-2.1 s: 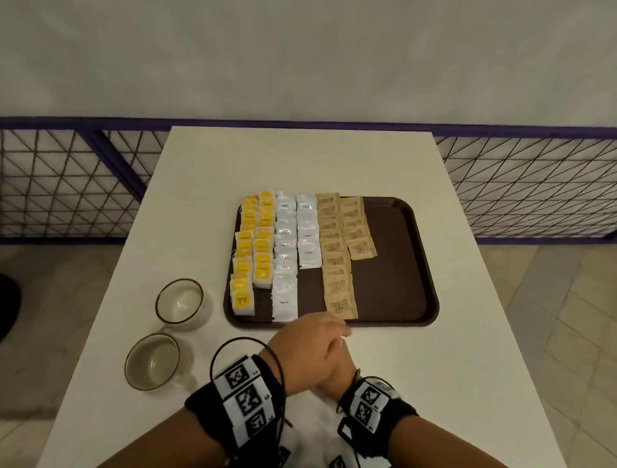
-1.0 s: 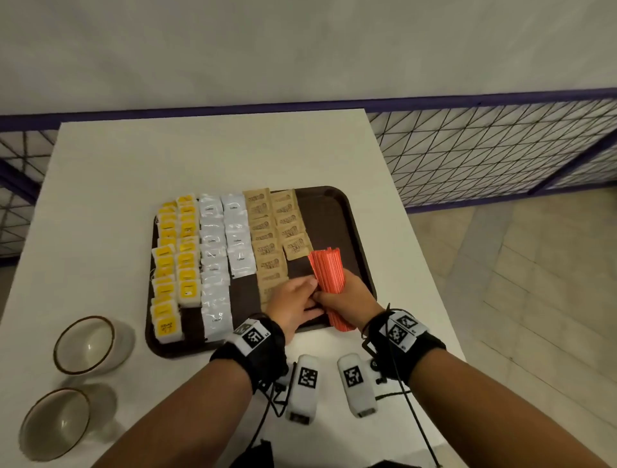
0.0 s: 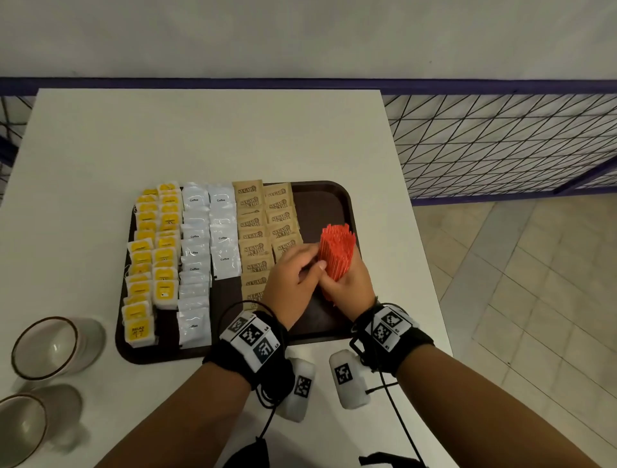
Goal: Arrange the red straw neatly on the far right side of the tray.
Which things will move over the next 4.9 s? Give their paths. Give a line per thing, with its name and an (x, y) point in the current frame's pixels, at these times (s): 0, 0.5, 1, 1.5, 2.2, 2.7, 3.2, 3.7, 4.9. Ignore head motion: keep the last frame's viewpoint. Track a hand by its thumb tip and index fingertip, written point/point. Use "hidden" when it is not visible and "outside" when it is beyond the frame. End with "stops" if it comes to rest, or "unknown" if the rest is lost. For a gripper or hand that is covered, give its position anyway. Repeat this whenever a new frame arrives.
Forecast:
bundle of red straws: (335, 255) (336, 275) (333, 290) stops
left hand: (319, 262)/(318, 241) (321, 273)/(325, 260) (323, 281)/(327, 293) (332, 294)/(322, 287) (314, 288)/(308, 280) (317, 290)/(314, 289) (318, 296)/(315, 283) (322, 296)/(317, 279) (317, 305)/(314, 278)
right hand: (314, 263)/(320, 240) (316, 281)/(321, 267) (321, 284)/(337, 277) (342, 293)/(339, 284) (352, 339)/(348, 311) (333, 335)/(337, 322) (336, 254)/(315, 239) (336, 257)/(318, 249) (357, 333)/(348, 291)

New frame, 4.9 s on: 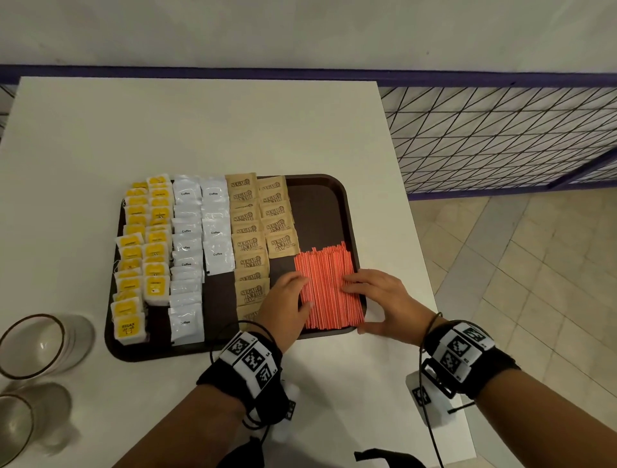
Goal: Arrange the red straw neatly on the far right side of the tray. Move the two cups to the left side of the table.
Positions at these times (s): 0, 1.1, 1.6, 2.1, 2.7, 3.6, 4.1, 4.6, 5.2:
bundle of red straws: (329, 288) (329, 288) (325, 150) stops
brown tray with sachets: (234, 262) (234, 262) (237, 263) (239, 262) (246, 177) (253, 120) (254, 120) (255, 126) (255, 126)
left hand: (312, 300)/(308, 273) (299, 294)/(302, 275) (134, 371)/(117, 348) (134, 355)/(140, 348) (153, 247)/(155, 249) (171, 179)/(174, 183) (173, 180)/(178, 185) (25, 372)/(20, 374) (52, 449)/outside
right hand: (352, 328)/(343, 286) (346, 262)/(331, 244) (374, 308)/(366, 310) (367, 314)/(360, 317) (361, 234)/(354, 239) (359, 166)/(352, 173) (361, 165)/(352, 175) (270, 325)/(265, 321) (54, 379)/(22, 310)

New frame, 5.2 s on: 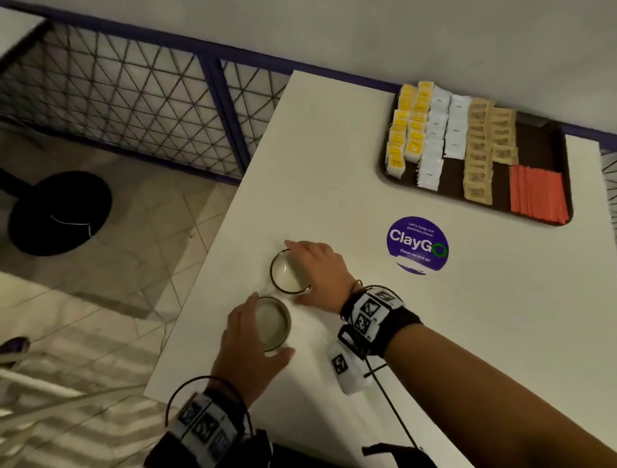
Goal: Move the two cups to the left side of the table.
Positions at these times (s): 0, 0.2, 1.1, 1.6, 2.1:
cream cup with brown rim: (292, 272) (307, 270) (344, 268) (365, 154) (373, 102)
cream cup with brown rim: (269, 324) (269, 320) (283, 289) (315, 169) (328, 98)
left hand: (293, 355)/(254, 295) (279, 347)/(266, 283) (277, 329)/(286, 328) (301, 193)/(306, 193) (319, 118)/(325, 117)
right hand: (295, 302)/(290, 242) (315, 290)/(296, 243) (329, 296)/(340, 320) (361, 181)/(355, 194) (368, 120)/(361, 130)

